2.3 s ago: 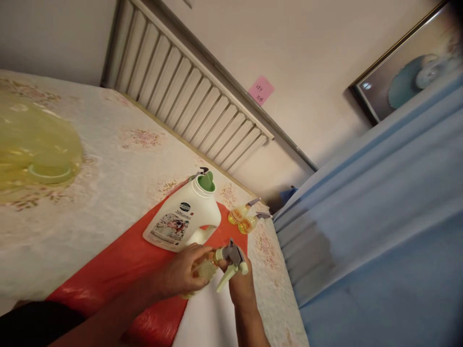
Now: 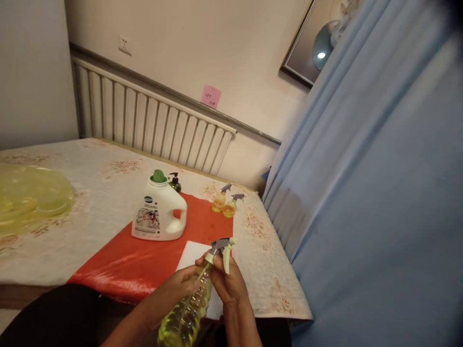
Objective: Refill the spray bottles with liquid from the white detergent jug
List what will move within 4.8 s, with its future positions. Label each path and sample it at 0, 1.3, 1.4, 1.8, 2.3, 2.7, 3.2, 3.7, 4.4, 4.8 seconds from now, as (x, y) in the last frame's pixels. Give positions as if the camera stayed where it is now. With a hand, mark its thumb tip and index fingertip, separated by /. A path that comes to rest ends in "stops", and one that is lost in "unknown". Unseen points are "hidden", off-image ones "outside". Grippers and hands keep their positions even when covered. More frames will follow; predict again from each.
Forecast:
grey and green spray head: (221, 248) (212, 244) (212, 244) (209, 243) (209, 243) (213, 247) stops
right hand: (216, 256)/(207, 257) (203, 255)/(210, 256) (203, 255)/(210, 257) (211, 251)/(208, 253) (210, 258)/(210, 248) stops

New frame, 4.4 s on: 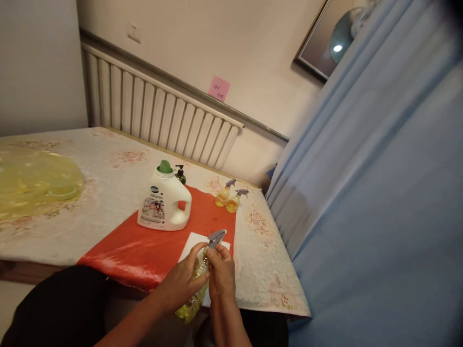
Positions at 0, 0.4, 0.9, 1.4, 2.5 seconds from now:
yellow spray bottle: (194, 292) (194, 293) (193, 293) (194, 294) (203, 260)
left hand: (206, 270)/(208, 246) (205, 272)/(207, 246) (204, 272)/(208, 247) (204, 273)/(206, 247) (209, 258)/(203, 235)
right hand: (209, 248)/(212, 246) (211, 250)/(210, 245) (212, 250)/(208, 243) (210, 251)/(209, 244) (199, 271)/(207, 248)

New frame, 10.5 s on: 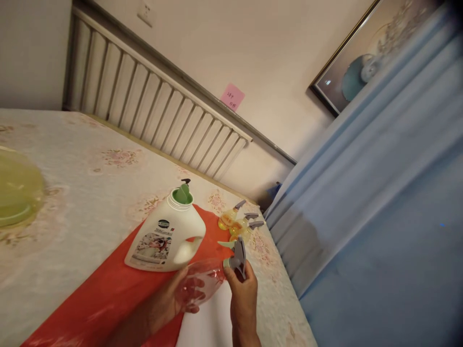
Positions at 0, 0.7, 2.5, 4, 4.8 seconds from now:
left hand: (190, 265)/(203, 264) (188, 263)/(205, 269) (186, 262)/(197, 276) stops
right hand: (227, 264)/(230, 257) (224, 267)/(234, 244) unknown

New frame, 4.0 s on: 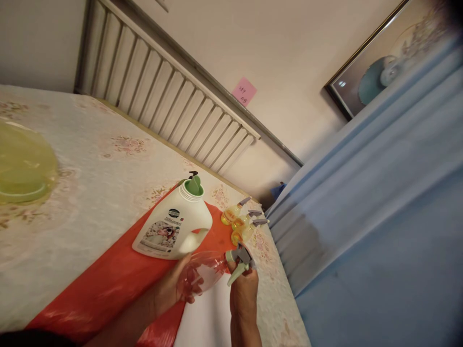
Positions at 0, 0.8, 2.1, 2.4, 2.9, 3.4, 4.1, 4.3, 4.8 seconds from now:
grey and green spray head: (241, 257) (241, 256) (239, 253) (240, 253) (242, 254) (243, 251) (248, 257) (251, 257) (246, 258)
left hand: (193, 251)/(202, 264) (192, 251)/(201, 264) (190, 250)/(202, 259) (191, 249)/(203, 259) (192, 248)/(205, 262) (191, 249)/(205, 257) (196, 259)/(201, 258) (197, 257)/(201, 263) (192, 267)/(196, 253)
right hand: (229, 258)/(241, 242) (234, 260)/(238, 245) (242, 266)/(243, 248) (237, 265)/(243, 247) (237, 262)/(241, 251) (246, 267)/(246, 268) (241, 263)/(240, 255) (244, 263)/(246, 252) (239, 264)/(238, 256)

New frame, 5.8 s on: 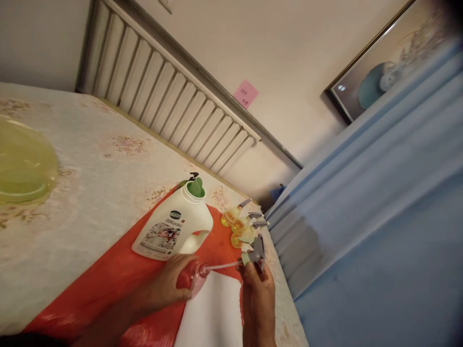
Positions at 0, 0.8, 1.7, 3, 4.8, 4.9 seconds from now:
grey and green spray head: (255, 253) (228, 236) (212, 237) (207, 246) stops
white detergent jug: (173, 226) (173, 226) (173, 226) (201, 201) (262, 320) (262, 320)
left hand: (188, 295)/(198, 258) (198, 281)/(199, 258) (193, 281)/(196, 256) (189, 285)/(197, 258) (200, 277)/(196, 264) (199, 279)/(196, 264)
right hand: (249, 261)/(250, 249) (229, 246)/(226, 239) (212, 245)/(212, 236) (220, 204)/(224, 202) (285, 308)/(267, 290) (284, 308)/(265, 289)

